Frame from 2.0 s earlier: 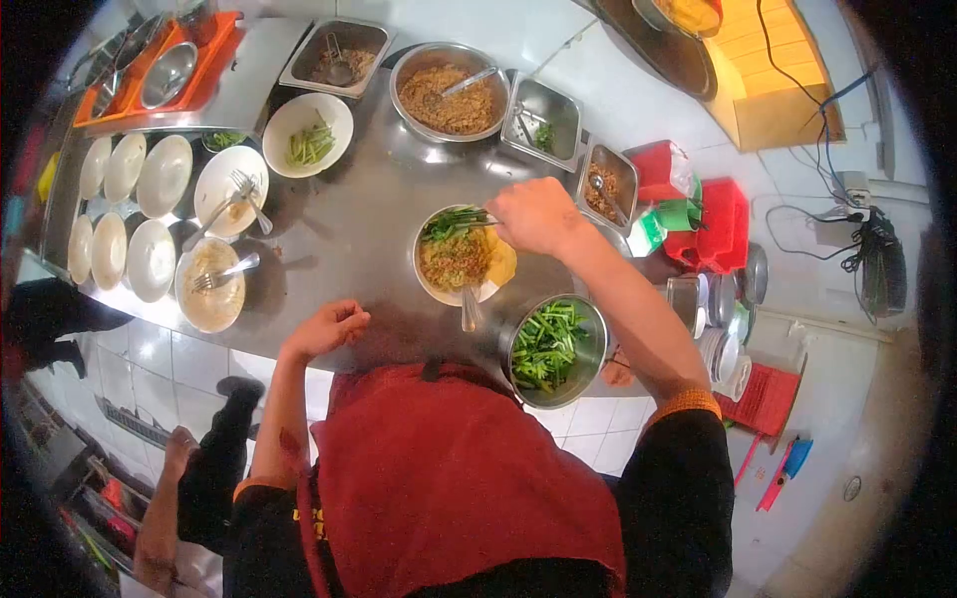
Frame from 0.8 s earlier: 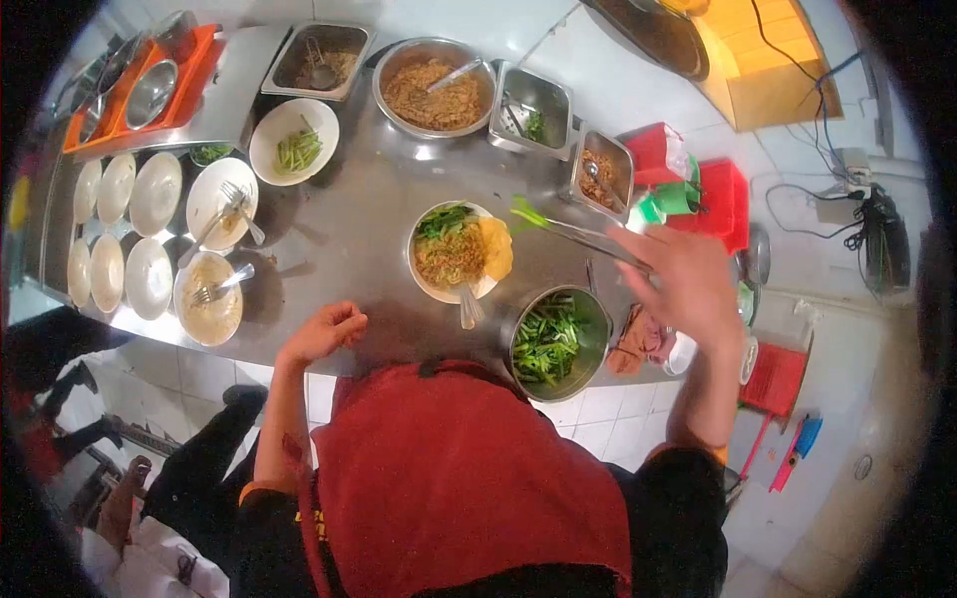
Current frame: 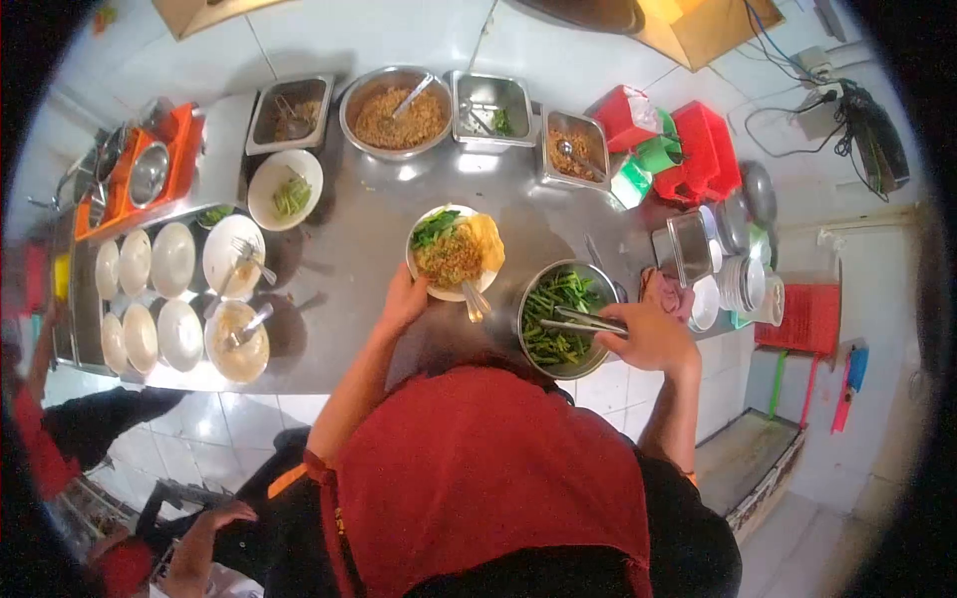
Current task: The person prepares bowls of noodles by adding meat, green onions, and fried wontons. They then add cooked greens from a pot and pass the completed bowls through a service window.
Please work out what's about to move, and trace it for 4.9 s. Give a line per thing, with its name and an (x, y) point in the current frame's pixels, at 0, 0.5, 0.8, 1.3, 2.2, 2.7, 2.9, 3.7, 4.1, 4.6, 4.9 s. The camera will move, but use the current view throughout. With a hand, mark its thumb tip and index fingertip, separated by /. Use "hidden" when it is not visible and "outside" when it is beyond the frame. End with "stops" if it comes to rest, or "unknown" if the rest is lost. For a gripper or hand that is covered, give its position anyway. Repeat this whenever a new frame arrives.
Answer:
white bowl of noodles with toppings: (453, 253) (447, 255) (444, 267) (449, 268) (449, 183) outside outside outside outside outside outside
metal tongs: (583, 321) (522, 240) (487, 221) (487, 216) (663, 305) (578, 369) (585, 361) hidden hidden hidden hidden
left hand: (424, 268)/(422, 262) (406, 269)/(412, 256) (400, 285)/(405, 269) (403, 287)/(410, 266) (412, 200)/(425, 194) outside outside outside outside (512, 32)/(516, 43) (476, 239)/(478, 244)
right hand: (599, 332)/(601, 314) (558, 266)/(555, 235) (521, 222)/(512, 208) (527, 220)/(513, 201) (681, 322)/(683, 300) (581, 377)/(590, 354) (592, 366)/(600, 342) (611, 334)/(630, 339) (602, 341)/(611, 347) (606, 343)/(606, 341) (604, 351)/(603, 342)

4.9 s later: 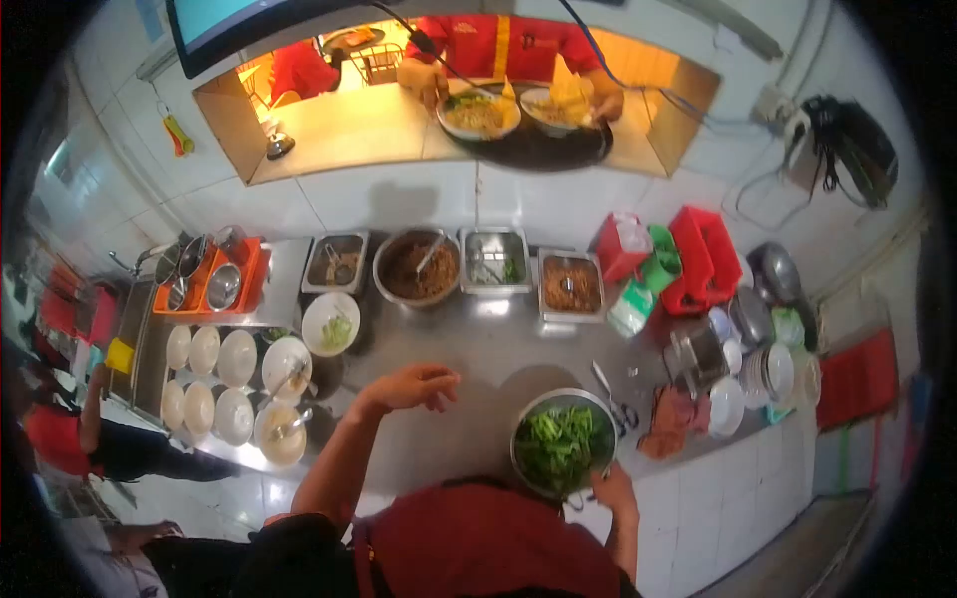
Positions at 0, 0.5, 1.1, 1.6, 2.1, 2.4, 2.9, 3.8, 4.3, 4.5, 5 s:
metal tongs: hidden hidden (606, 588) (513, 531) hidden hidden hidden hidden hidden hidden hidden
metal pot of cooked greens: (564, 443) (571, 465) (622, 559) (504, 483) (289, 265) (270, 256) stops
small white bowl: (731, 356) (731, 356) (731, 356) (731, 356) (731, 356) (731, 356) (731, 356) (731, 356) (731, 353) (737, 357) (753, 352)
left hand: (452, 372)/(461, 377) (529, 472)/(511, 447) (511, 500)/(504, 497) (460, 477)/(460, 469) (262, 300)/(270, 298) (275, 290)/(273, 284) (487, 383)/(488, 377) (757, 387)/(763, 370) (733, 369)/(733, 334) (742, 376)/(737, 342) (756, 369)/(751, 334)
right hand: (595, 468)/(599, 460) (604, 494)/(601, 486) (623, 589)/(619, 584) (548, 518)/(544, 508) (513, 529)/(503, 524) (557, 568)/(550, 562) outside (634, 566)/(637, 566) (639, 591)/(634, 591) (622, 597)/(615, 597) outside/(637, 597)

